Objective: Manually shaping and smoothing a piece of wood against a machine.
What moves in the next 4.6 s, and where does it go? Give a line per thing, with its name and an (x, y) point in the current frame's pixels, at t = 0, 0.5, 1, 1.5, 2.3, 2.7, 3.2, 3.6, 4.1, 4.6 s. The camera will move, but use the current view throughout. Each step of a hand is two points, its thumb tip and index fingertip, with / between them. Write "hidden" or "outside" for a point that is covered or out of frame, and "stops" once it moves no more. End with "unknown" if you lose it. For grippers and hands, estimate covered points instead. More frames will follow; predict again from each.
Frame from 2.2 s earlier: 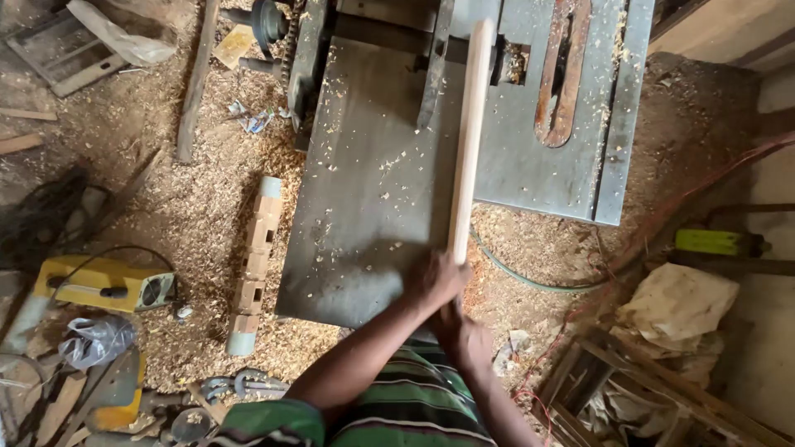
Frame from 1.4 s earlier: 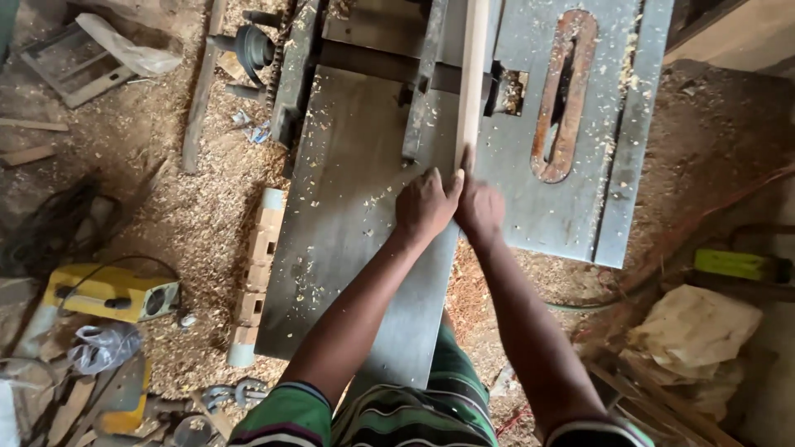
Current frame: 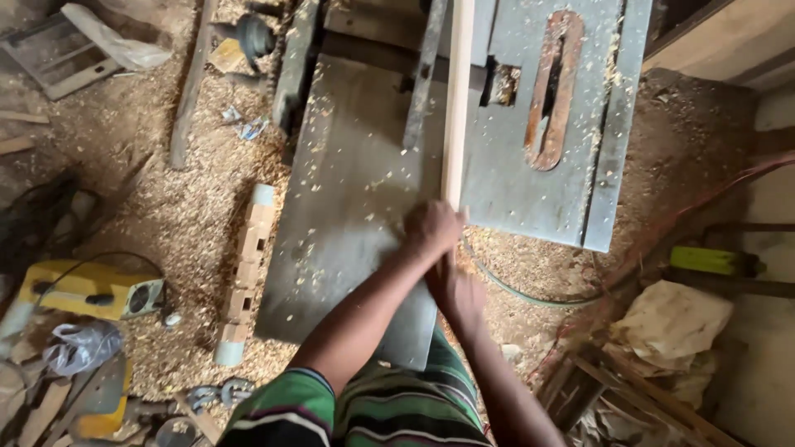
pale wooden axe handle: (456, 118) (459, 138) (462, 104) (461, 186) (463, 97) (442, 223) (557, 312) (786, 427) outside outside
left hand: (461, 214)/(440, 227) (457, 226)/(440, 239) (469, 192)/(450, 205) (452, 267)/(441, 282) (468, 158)/(450, 168) (438, 282)/(424, 294) (642, 361)/(629, 339) outside outside outside
right hand: (432, 268)/(448, 240) (443, 280)/(466, 246) (432, 245)/(456, 215) (431, 341)/(457, 306) (432, 243)/(446, 213) (400, 377)/(418, 343) (523, 399)/(541, 395) (698, 409)/(715, 404) outside outside/(794, 187)

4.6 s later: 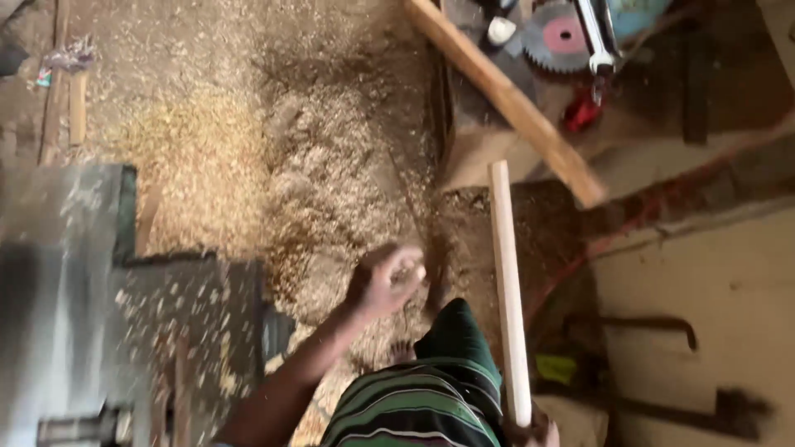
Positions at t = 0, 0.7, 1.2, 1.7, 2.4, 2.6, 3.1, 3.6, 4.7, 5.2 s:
pale wooden axe handle: (511, 296) (492, 165) (410, 187) (379, 186) (430, 189) (427, 172) (401, 147) (387, 120) (389, 161) (411, 163)
grey metal axe head: hidden outside (498, 4) (450, 64) (406, 64) (392, 62) (376, 45) (357, 26) (358, 95) (397, 104)
left hand: (422, 269)/(419, 259) (474, 10)/outside (475, 7)/outside (426, 55)/(444, 46) (436, 33)/(434, 33) (423, 31)/(426, 33) (422, 23)/(416, 6) (410, 6)/outside (395, 83)/(397, 78) (433, 84)/(427, 72)
right hand: (501, 396)/(503, 388) (479, 248)/(490, 250) (323, 233)/(349, 245) (242, 191)/(267, 202) (306, 157)/(303, 159) (318, 142)/(316, 145) (322, 86)/(329, 93) (305, 54)/(317, 68) (295, 95)/(310, 107) (337, 105)/(341, 120)

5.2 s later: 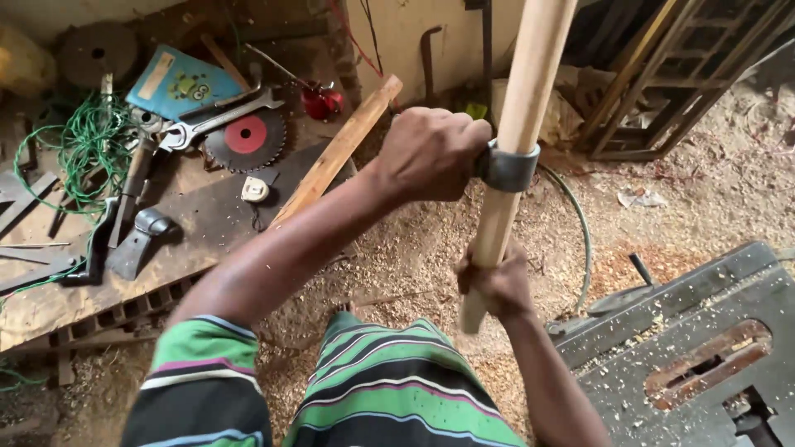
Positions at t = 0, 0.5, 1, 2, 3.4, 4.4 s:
pale wooden axe handle: (512, 161) (450, 170) (431, 167) hidden outside (137, 11)
grey metal axe head: (499, 164) (441, 178) (417, 177) (83, 186) (237, 91) hidden
left hand: (470, 142)/(461, 149) (408, 179)/(411, 179) (392, 177)/(393, 178) (158, 145)/(162, 148) (291, 128)/(293, 134) (301, 180)/(310, 177)
right hand: (460, 261)/(467, 257) (444, 279)/(443, 272) (445, 277)/(448, 262) (401, 204)/(394, 197) (55, 108)/(54, 68) (215, 30)/outside

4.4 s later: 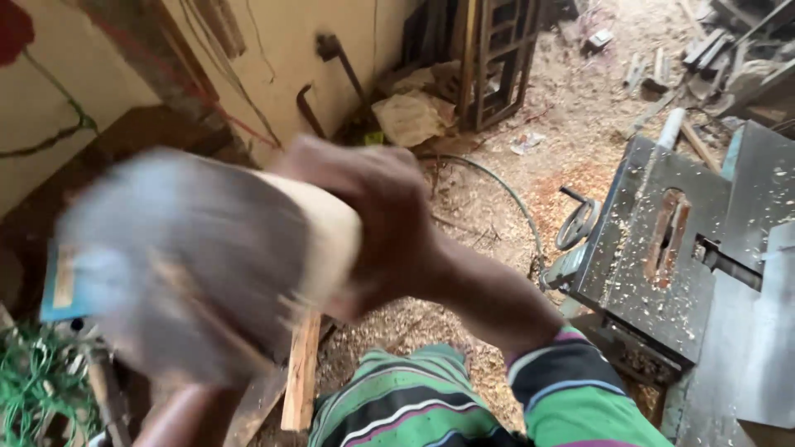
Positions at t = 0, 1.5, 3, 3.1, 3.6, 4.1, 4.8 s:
pale wooden axe handle: (292, 242) (564, 254) (726, 312) (718, 314) (735, 265) (720, 308) (760, 240)
left hand: (320, 290)/(318, 282) (502, 296)/(515, 312) (726, 389)/(704, 404) (722, 395)/(690, 407) (705, 338)/(680, 346) (732, 393)/(692, 395) (720, 324)/(687, 333)
right hand: (376, 218)/(371, 138) (557, 247)/(582, 234) (691, 421)/(714, 405) (683, 425)/(701, 403) (698, 336)/(727, 317) (691, 415)/(717, 412) (728, 296)/(749, 287)

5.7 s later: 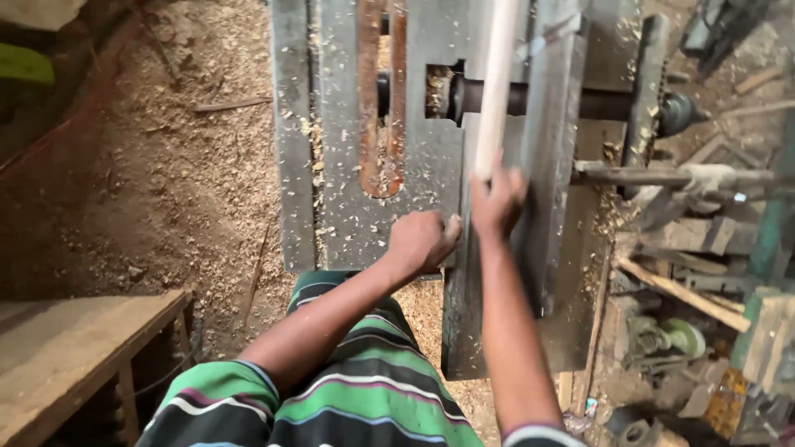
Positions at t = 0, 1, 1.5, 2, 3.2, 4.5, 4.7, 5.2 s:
pale wooden axe handle: (498, 68) (500, 66) (478, 183) (493, 68) (500, 82) (476, 185) (472, 180) (500, 58)
left hand: (460, 222)/(436, 243) (452, 228)/(443, 242) (488, 292)/(462, 301) (459, 231)/(435, 252) (457, 242)/(433, 260) (489, 293)/(458, 295) (474, 282)/(456, 293) (434, 243)/(417, 262)
right hand: (475, 176)/(495, 153) (479, 181)/(497, 157) (462, 333)/(479, 324) (475, 193)/(492, 173) (479, 202)/(501, 186) (465, 327)/(476, 318) (469, 324)/(472, 311) (473, 171)/(495, 153)

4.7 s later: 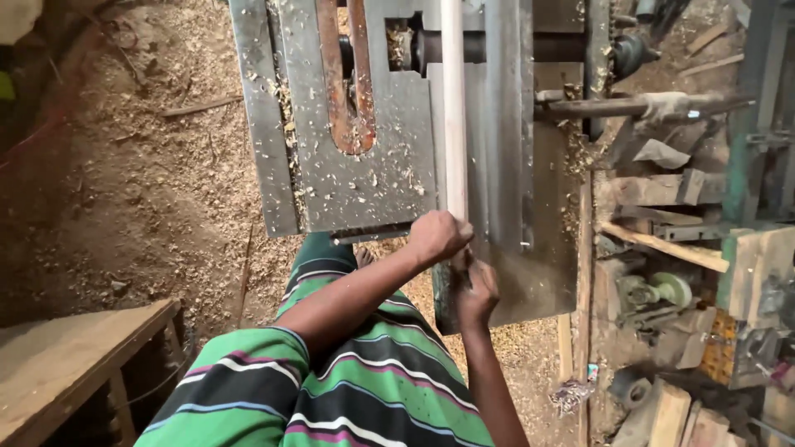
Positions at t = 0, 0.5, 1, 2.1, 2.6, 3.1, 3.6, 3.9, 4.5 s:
pale wooden axe handle: (455, 124) outside (454, 119) (452, 107) (464, 42) (453, 115) (456, 57) (461, 144) (448, 31)
left hand: (468, 226)/(451, 241) (424, 185)/(410, 209) (470, 227)/(450, 242) (459, 212)/(441, 229) (445, 186)/(422, 208) (465, 223)/(445, 236) (448, 193)/(427, 216) (481, 253)/(453, 259) (423, 182)/(412, 202)
right hand: (466, 267)/(468, 254) (455, 112)/(475, 90) (459, 265)/(469, 252) (456, 251)/(459, 242) (460, 175)/(477, 165) (453, 260)/(462, 252) (463, 191)/(476, 176) (450, 302)/(467, 300) (452, 155)/(465, 139)

